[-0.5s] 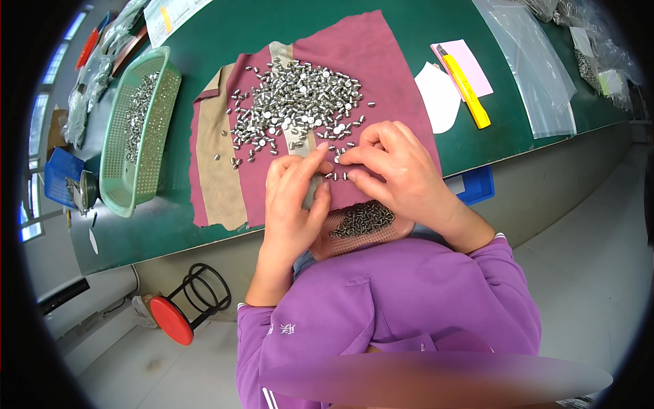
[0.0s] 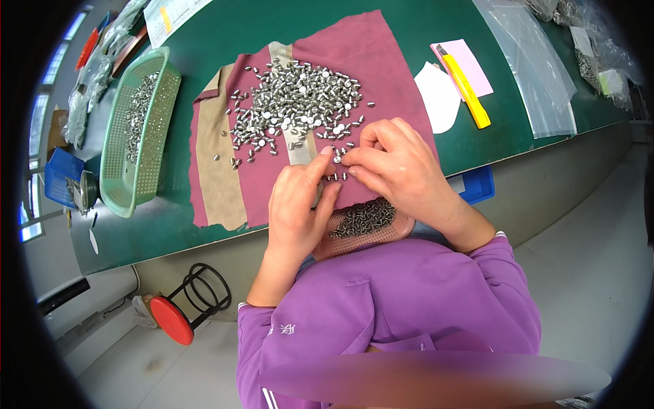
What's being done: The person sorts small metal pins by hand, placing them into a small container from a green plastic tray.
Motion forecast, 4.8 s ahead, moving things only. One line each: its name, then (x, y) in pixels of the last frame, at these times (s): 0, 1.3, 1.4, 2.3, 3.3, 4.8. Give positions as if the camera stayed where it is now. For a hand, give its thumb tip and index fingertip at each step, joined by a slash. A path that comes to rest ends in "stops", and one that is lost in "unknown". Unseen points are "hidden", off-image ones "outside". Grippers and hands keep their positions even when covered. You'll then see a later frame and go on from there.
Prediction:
small bunch of silver metal pins: hidden (344, 152) (344, 152) (343, 166) (341, 171) (339, 177)
left hand: (333, 186)/(330, 147) (334, 194)/(317, 140) (334, 193)/(319, 141) (335, 174)/(323, 126) (325, 185)/(314, 133) (336, 190)/(328, 137)
right hand: (358, 171)/(360, 161) (351, 190)/(353, 175) (352, 190)/(353, 176) (355, 171)/(356, 160) (360, 173)/(361, 161) (352, 186)/(354, 174)

